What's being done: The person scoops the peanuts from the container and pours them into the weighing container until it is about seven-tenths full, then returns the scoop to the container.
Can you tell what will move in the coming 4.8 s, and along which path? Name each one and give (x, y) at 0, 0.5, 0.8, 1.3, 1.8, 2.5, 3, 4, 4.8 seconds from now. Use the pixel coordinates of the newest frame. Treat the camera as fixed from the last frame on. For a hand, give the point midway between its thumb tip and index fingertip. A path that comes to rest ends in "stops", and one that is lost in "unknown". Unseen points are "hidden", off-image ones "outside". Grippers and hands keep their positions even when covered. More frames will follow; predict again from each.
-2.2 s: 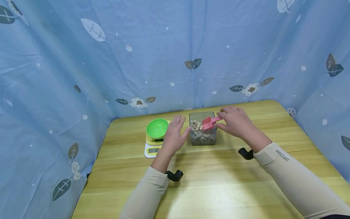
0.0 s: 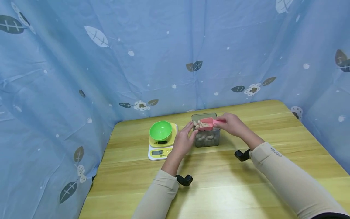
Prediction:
pink plastic scoop: (209, 124) (213, 122) (212, 121) (202, 115) (179, 120) (170, 124) (169, 128) (170, 128) (178, 121)
left hand: (194, 126) (191, 126) (180, 126) (156, 129) (152, 133) stops
right hand: (213, 124) (217, 122) (216, 120) (205, 116) (182, 119) (172, 125) (172, 129) (173, 127) (180, 121)

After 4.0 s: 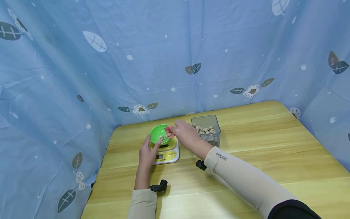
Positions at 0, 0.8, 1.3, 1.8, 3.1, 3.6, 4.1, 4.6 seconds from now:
pink plastic scoop: (170, 131) (178, 124) (202, 115) (211, 118) (205, 127) (204, 128) (205, 128) (207, 126)
right hand: (172, 130) (180, 124) (206, 116) (214, 118) (208, 124) (207, 126) (210, 128) (211, 127)

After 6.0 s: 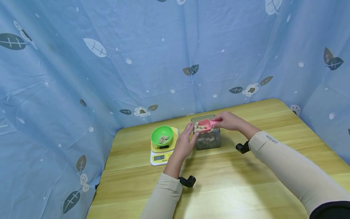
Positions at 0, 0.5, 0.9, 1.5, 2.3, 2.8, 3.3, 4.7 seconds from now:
pink plastic scoop: (207, 125) (211, 123) (210, 118) (189, 118) (169, 128) (166, 134) (169, 131) (213, 114)
left hand: (195, 128) (194, 128) (191, 127) (164, 131) (152, 137) (152, 138) (152, 138) (187, 125)
right hand: (210, 125) (214, 123) (213, 120) (192, 118) (171, 129) (171, 136) (175, 132) (216, 114)

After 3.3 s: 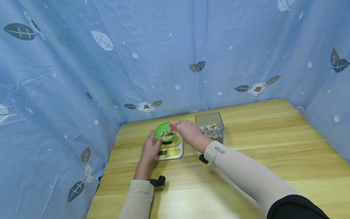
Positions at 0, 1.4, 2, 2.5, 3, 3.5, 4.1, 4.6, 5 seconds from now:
pink plastic scoop: (173, 128) (218, 112) (215, 118) (211, 123) (215, 126) (212, 127) (211, 126) (213, 124) (215, 120)
left hand: (156, 134) (191, 122) (199, 124) stops
right hand: (179, 128) (221, 112) (220, 119) (215, 121) (218, 122) (217, 126) (215, 129) (216, 124) (219, 120)

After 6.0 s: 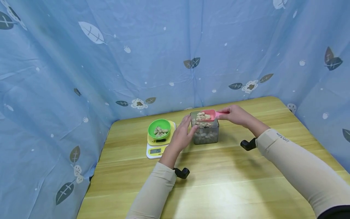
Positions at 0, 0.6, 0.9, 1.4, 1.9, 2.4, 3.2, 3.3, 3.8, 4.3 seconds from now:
pink plastic scoop: (211, 115) (197, 111) (184, 112) (173, 117) (170, 123) (169, 123) (169, 121) (169, 121) (179, 115) (203, 110)
left hand: (192, 120) (170, 120) (157, 123) (149, 130) (150, 131) (150, 131) (151, 131) (150, 131) (156, 124) (180, 118)
right hand: (215, 115) (201, 111) (188, 112) (175, 118) (173, 124) (174, 124) (174, 123) (174, 123) (180, 115) (207, 111)

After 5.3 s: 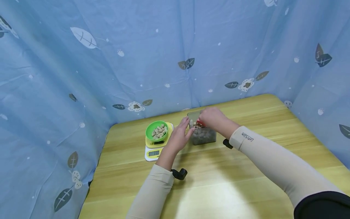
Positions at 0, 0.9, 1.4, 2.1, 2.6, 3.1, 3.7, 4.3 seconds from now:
pink plastic scoop: (201, 122) (202, 124) (205, 120) (208, 119) (201, 114) (177, 118) (164, 129) (161, 128)
right hand: (204, 123) (205, 125) (209, 120) (212, 118) (205, 114) (180, 118) (165, 129) (166, 129)

